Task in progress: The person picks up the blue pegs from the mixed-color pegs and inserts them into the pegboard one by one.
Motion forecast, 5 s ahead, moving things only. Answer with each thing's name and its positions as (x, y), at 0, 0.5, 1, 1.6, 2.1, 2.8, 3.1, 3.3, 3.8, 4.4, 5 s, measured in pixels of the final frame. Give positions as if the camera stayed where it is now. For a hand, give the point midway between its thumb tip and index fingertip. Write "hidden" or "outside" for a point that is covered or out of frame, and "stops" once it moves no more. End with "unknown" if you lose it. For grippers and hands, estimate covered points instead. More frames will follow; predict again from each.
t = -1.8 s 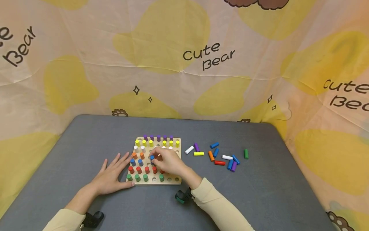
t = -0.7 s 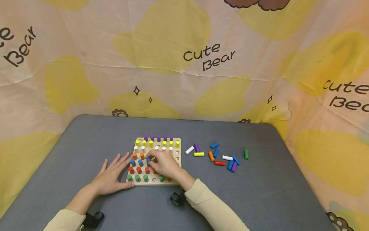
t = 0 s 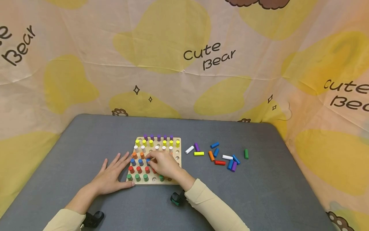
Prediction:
right hand: (144, 161) (145, 159) (152, 155) (171, 146) (192, 136) (206, 137) (210, 141) (211, 142) stops

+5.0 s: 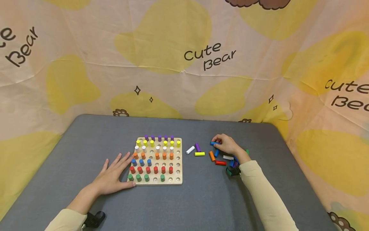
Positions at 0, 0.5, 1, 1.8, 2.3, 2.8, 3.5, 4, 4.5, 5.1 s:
blue peg: (214, 143) (214, 142) (210, 141) (198, 142) (189, 145) (181, 147) (169, 152) (160, 157) (157, 161) (157, 161)
right hand: (211, 145) (211, 143) (207, 143) (193, 142) (186, 144) (177, 146) (165, 151) (157, 157) (153, 161) (153, 161)

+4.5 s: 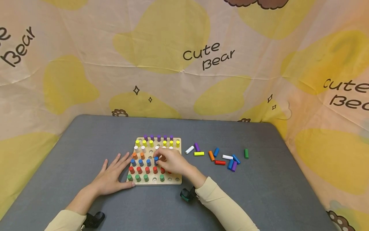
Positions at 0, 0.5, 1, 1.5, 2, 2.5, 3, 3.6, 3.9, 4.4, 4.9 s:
right hand: (153, 161) (153, 161) (152, 162) (152, 162) (154, 159) (162, 155) (181, 149) (198, 145) (204, 144) (210, 148) (213, 151)

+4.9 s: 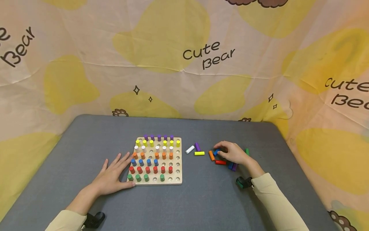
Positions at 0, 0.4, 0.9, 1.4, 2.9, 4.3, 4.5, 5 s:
blue peg: (217, 152) (216, 151) (217, 151) (216, 151) (198, 148) (173, 156) (171, 159) (165, 161)
right hand: (214, 151) (213, 152) (212, 152) (212, 152) (193, 149) (169, 156) (166, 158) (162, 160)

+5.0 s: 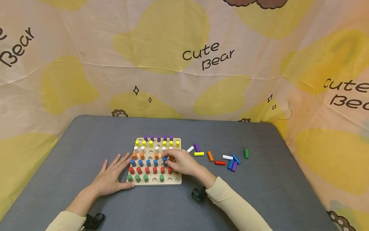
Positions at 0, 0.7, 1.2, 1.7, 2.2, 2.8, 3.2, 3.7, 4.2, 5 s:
right hand: (161, 161) (160, 162) (160, 162) (160, 162) (160, 162) (166, 158) (176, 156) (193, 156) (208, 155) (227, 158)

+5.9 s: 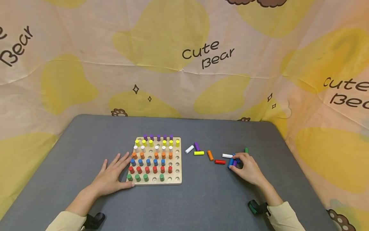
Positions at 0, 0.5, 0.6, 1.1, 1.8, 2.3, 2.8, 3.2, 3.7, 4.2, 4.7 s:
blue peg: (231, 163) (230, 163) (230, 163) (231, 162) (229, 155) (222, 151) (215, 151) (212, 151) (207, 152) (200, 154) (191, 157)
right hand: (230, 164) (229, 164) (229, 164) (229, 163) (227, 157) (219, 152) (212, 151) (208, 151) (204, 150) (196, 152) (186, 156)

